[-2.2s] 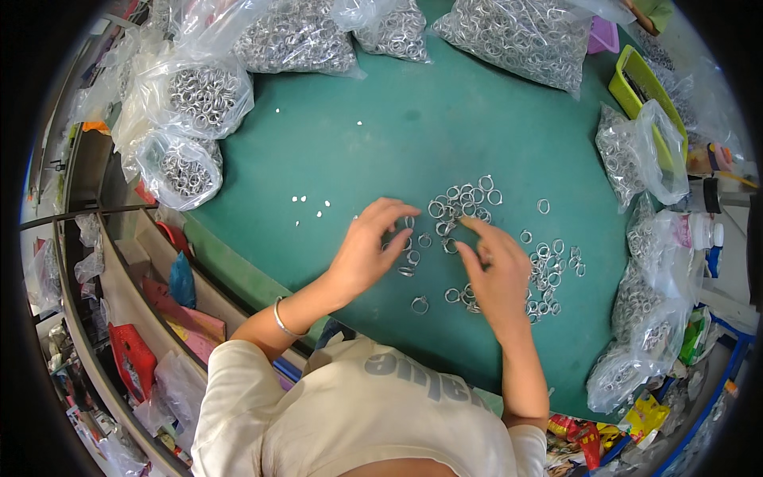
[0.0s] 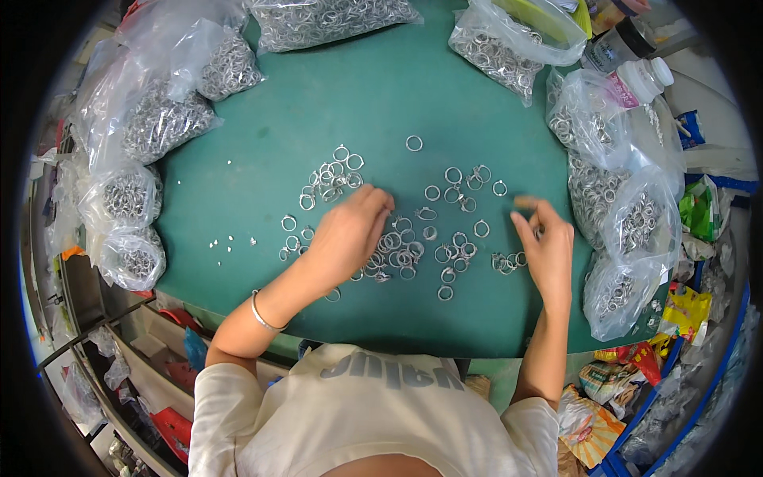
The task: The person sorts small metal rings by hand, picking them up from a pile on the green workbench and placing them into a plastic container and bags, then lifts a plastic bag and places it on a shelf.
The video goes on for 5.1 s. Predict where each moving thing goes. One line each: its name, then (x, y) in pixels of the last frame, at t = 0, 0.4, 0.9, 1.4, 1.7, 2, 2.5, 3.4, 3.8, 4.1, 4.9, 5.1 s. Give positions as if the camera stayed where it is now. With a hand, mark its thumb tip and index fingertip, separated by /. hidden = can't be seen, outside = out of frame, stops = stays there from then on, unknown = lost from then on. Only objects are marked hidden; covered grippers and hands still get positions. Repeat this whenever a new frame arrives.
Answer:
handful of silver rings: hidden hidden hidden (417, 215) (382, 246) (384, 246) (387, 246) (376, 334) hidden hidden hidden hidden
small bunch of silver rings: hidden (525, 250) (512, 251) (518, 264) (521, 271) (479, 247) (510, 281) hidden hidden hidden hidden hidden
left hand: (380, 215)/(387, 204) (390, 254)/(406, 233) (394, 258)/(410, 237) (411, 233)/(423, 212) (401, 251)/(409, 242) (449, 252)/(457, 241) (385, 246)/(401, 234) (393, 325)/(405, 331) (368, 288)/(372, 269) (348, 270)/(357, 254) (303, 264)/(301, 252) (310, 258)/(313, 244)
right hand: (511, 222)/(518, 210) (505, 243)/(512, 235) (476, 238)/(479, 229) (459, 257)/(458, 239) (494, 258)/(495, 245) (479, 252)/(480, 238) (508, 269)/(498, 261) (421, 288)/(424, 267) (427, 275)/(431, 248) (413, 257)/(412, 234) (380, 237)/(361, 203) (415, 253)/(409, 233)

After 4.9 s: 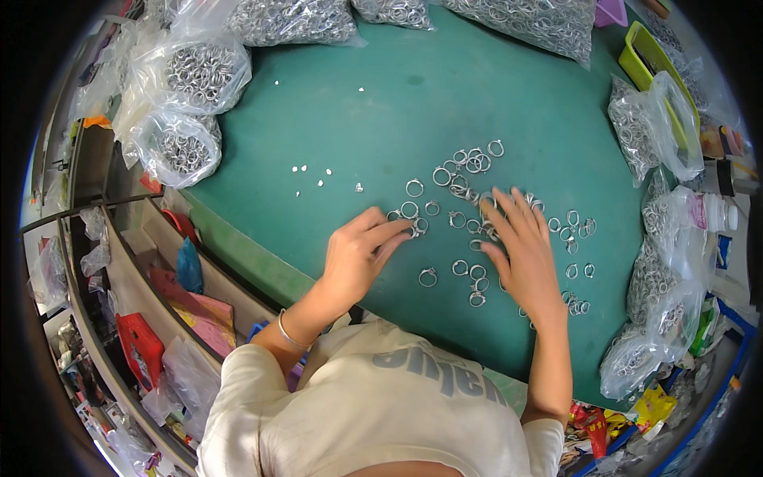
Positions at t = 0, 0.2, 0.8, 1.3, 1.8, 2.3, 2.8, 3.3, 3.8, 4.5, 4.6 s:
handful of silver rings: hidden hidden (396, 225) (392, 255) (376, 187) (407, 278) (503, 295) (570, 327) (670, 324) hidden hidden
left hand: (403, 234)/(408, 222) (412, 231)/(422, 219) (417, 230)/(420, 236) (400, 204)/(401, 238) (384, 142)/(394, 162) (424, 238)/(449, 247) (515, 308)/(533, 278) (449, 235)/(469, 235) (413, 223)/(423, 202) (497, 197)/(506, 192) (488, 198)/(498, 193)
right hand: (491, 240)/(492, 203) (519, 270)/(525, 250) (495, 306)/(499, 299) (480, 186)/(491, 158) (478, 171)/(476, 161) (461, 259)/(459, 239) (510, 267)/(489, 244) (595, 302)/(585, 303) (669, 305)/(674, 300) (603, 296)/(605, 282) (585, 283)/(592, 274)

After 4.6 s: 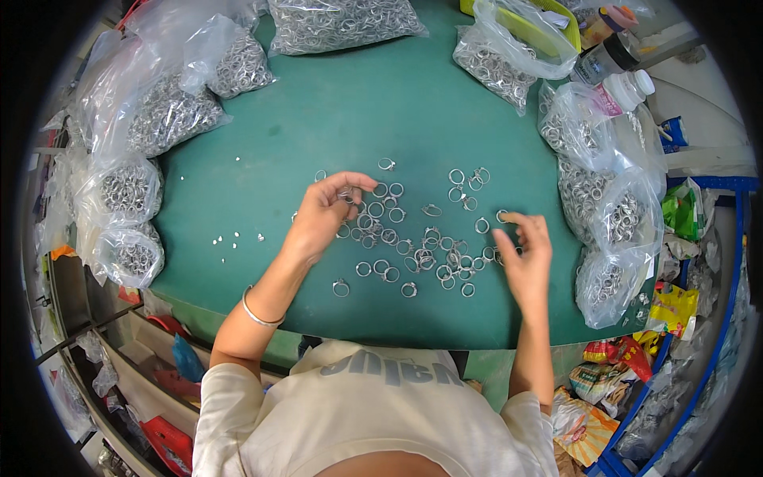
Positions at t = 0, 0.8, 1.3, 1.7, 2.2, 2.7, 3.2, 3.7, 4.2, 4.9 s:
handful of silver rings: (347, 198) (394, 188) hidden hidden hidden hidden hidden hidden (304, 212) hidden
small bunch of silver rings: hidden hidden (501, 175) (482, 147) hidden hidden hidden hidden (436, 218) hidden
left hand: (363, 200)/(370, 191) (390, 189)/(399, 182) (376, 190)/(376, 176) (381, 184)/(374, 175) (375, 176)/(369, 174) (355, 216)/(349, 232) (334, 198)/(341, 188) (349, 199)/(347, 185) (302, 197)/(306, 186) (308, 232)/(308, 221)
right hand: (505, 230)/(508, 218) (486, 175)/(484, 174) (473, 164)/(478, 158) (462, 142)/(466, 143) (433, 214)/(443, 207) outside (419, 142)/(422, 160) (424, 209)/(425, 189) (439, 184)/(417, 191) (409, 210)/(409, 202)

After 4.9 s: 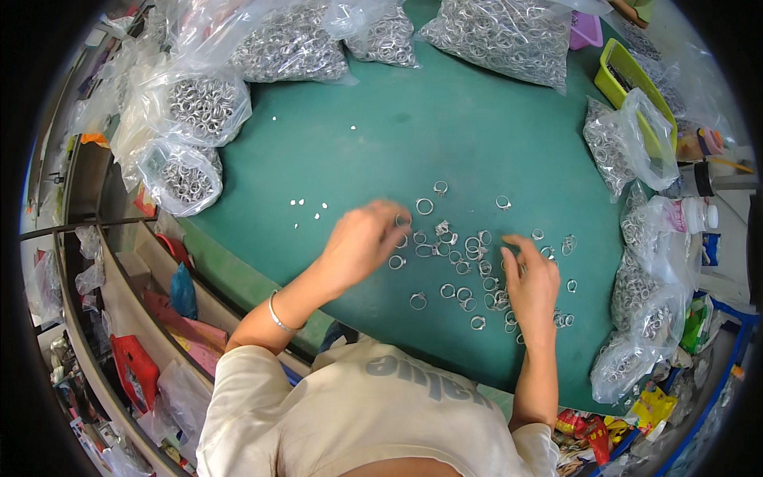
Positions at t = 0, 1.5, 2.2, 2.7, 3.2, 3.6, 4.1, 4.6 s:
handful of silver rings: hidden hidden (371, 266) (395, 300) (393, 287) (410, 354) (387, 320) (413, 110)
small bunch of silver rings: hidden hidden hidden (524, 301) (495, 324) (471, 341) hidden hidden
left hand: (405, 234)/(407, 223) (400, 236)/(399, 217) (392, 265)/(393, 263) (420, 299)/(415, 308) (414, 288)/(415, 274) (429, 333)/(444, 339) (393, 289)/(402, 302) (427, 77)/(443, 85)
right hand: (505, 252)/(506, 244) (492, 252)/(500, 238) (488, 264)/(495, 253) (537, 280)/(521, 276) (479, 278)/(485, 276) (477, 331)/(467, 324) (476, 308)/(481, 297) (494, 289)/(495, 282)

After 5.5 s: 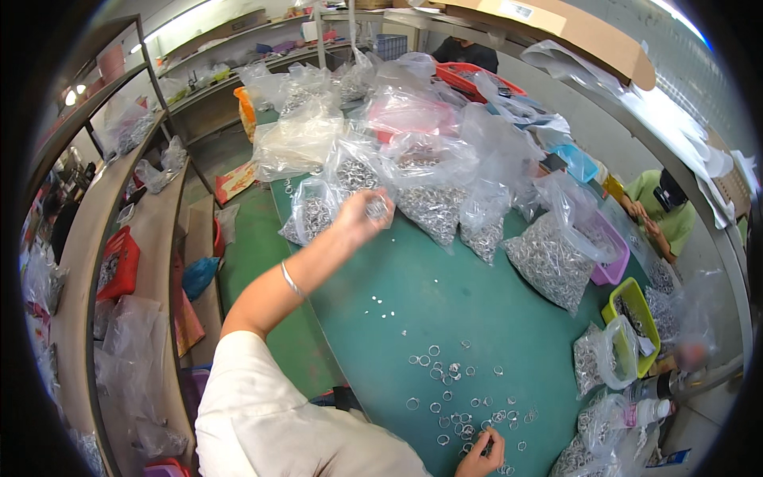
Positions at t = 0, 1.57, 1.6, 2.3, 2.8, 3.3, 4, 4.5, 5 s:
few silver rings: hidden hidden hidden (409, 382) (443, 443) (438, 421) (431, 389) (418, 385) (405, 382)
left hand: (376, 195)/(384, 193) (425, 411)/(437, 404) (427, 411)/(437, 404) (406, 390)/(425, 391) (460, 434)/(462, 449) (434, 434)/(446, 427) (432, 386)/(430, 389) (418, 382)/(422, 387) (414, 379)/(425, 381)
right hand: (484, 435)/(486, 431) (453, 432)/(463, 420) (452, 432)/(462, 421) (507, 453)/(521, 447) (457, 455)/(465, 451) (486, 459)/(496, 454) (499, 458)/(509, 453) (477, 447)/(483, 441) (454, 427)/(461, 419)

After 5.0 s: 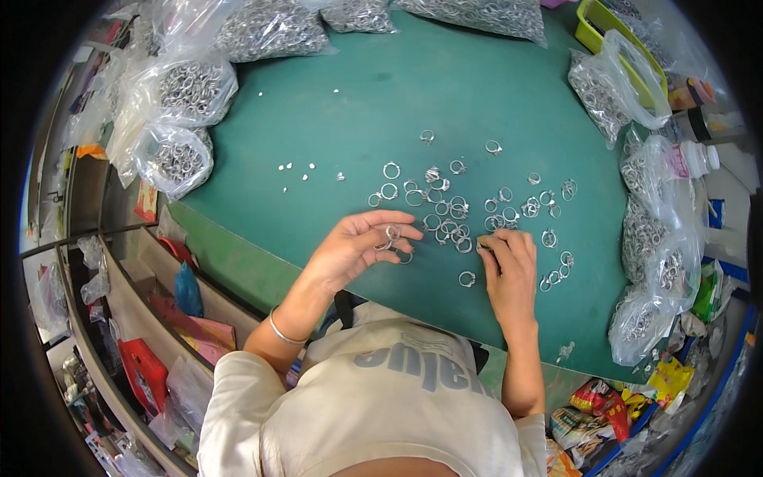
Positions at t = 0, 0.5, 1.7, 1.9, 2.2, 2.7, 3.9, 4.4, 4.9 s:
few silver rings: (387, 237) (380, 241) hidden hidden hidden (435, 238) hidden hidden hidden
few silver rings: hidden (529, 237) (515, 281) (510, 274) (504, 262) (492, 244) (554, 261) (632, 270) (686, 276)
left hand: (395, 227)/(411, 219) (383, 234)/(402, 222) (433, 230)/(436, 219) (398, 223)/(399, 212) (428, 246)/(430, 233) (421, 234)/(433, 239) outside (451, 170)/(455, 160) (399, 190)/(399, 179)
right hand: (486, 252)/(486, 238) (526, 244)/(534, 222) (511, 245)/(505, 254) (462, 245)/(469, 232) (496, 240)/(502, 233) (488, 247)/(484, 242) (560, 226)/(543, 219) (534, 192)/(538, 182) (680, 261)/(687, 260)

